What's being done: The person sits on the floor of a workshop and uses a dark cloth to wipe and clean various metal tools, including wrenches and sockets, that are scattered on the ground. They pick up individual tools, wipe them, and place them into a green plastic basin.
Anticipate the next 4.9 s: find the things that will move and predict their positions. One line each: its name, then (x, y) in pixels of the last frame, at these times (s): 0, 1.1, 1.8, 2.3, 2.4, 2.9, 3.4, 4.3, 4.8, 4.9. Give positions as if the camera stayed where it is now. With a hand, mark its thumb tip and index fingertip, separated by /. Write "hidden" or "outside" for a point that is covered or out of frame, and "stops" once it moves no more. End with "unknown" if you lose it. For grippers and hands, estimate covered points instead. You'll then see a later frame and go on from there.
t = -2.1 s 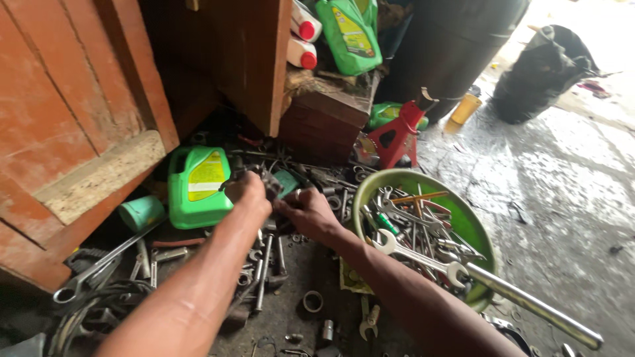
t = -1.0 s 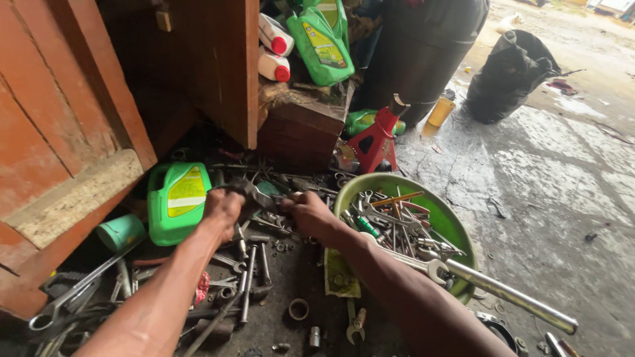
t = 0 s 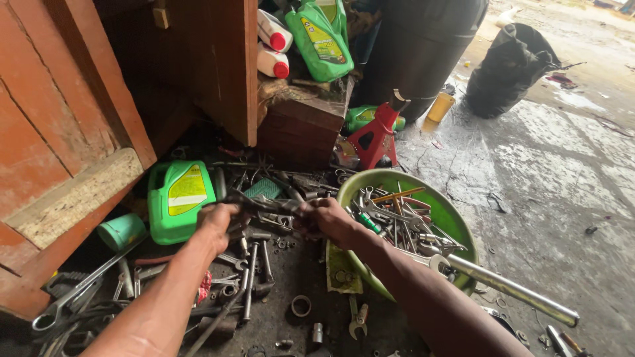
dark striped cloth: (248, 208) (280, 219) (261, 239) (263, 246) (258, 237) (192, 266) (177, 270) (220, 251) (228, 224) (229, 214)
green oil jug with yellow label: (183, 200) (183, 200) (183, 200) (183, 200) (183, 200) (183, 200) (183, 200) (305, 221) (393, 8) (391, 16)
small steel wrench: (283, 206) (266, 196) (269, 212) (317, 211) (350, 196) hidden hidden hidden hidden hidden
left hand: (239, 207)/(240, 205) (268, 202)/(276, 212) (269, 212)/(276, 214) (262, 220)/(266, 211) (249, 211)/(253, 204) (202, 216)/(192, 218) (187, 211)/(165, 230) (253, 227)/(252, 227) (225, 216)/(222, 210) (224, 201)/(227, 203)
right hand: (305, 202)/(299, 213) (293, 212)/(298, 223) (273, 218)/(268, 227) (326, 223)/(324, 219) (352, 207)/(352, 206) (334, 218)/(333, 213) (299, 213)/(299, 212) (309, 206)/(308, 208) (345, 89)/(338, 98) (305, 129)/(304, 133)

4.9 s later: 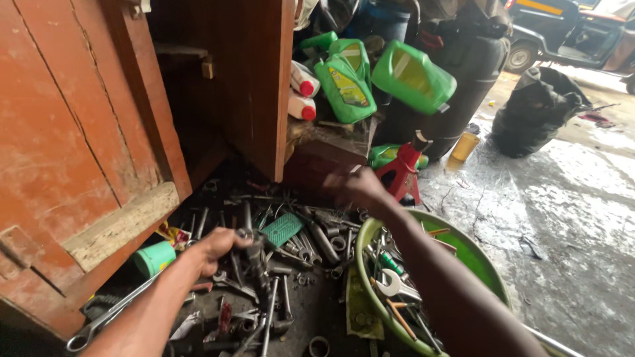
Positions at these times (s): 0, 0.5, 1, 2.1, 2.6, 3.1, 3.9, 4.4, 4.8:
dark striped cloth: (253, 256) (277, 245) (281, 237) (246, 276) (218, 290) (245, 264) (277, 252) (300, 233) (300, 246)
green oil jug with yellow label: (414, 78) (424, 176) stops
slim steel spanner: hidden hidden hidden hidden (273, 298) (267, 269) (272, 229) (276, 206) (288, 212)
left hand: (249, 243)/(252, 245) (281, 225)/(285, 228) (262, 228)/(262, 228) (232, 263)/(232, 267) (213, 274)/(226, 268) (244, 253)/(251, 251) (239, 228)/(253, 221) (288, 212)/(298, 212) (289, 226)/(300, 234)
right hand: (330, 178)/(329, 181) (291, 241)/(295, 239) (304, 236)/(311, 232) (288, 291)/(296, 291) (266, 307)/(280, 305) (277, 262)/(286, 267) (309, 240)/(302, 242) (321, 231)/(309, 234) (318, 231)/(305, 238)

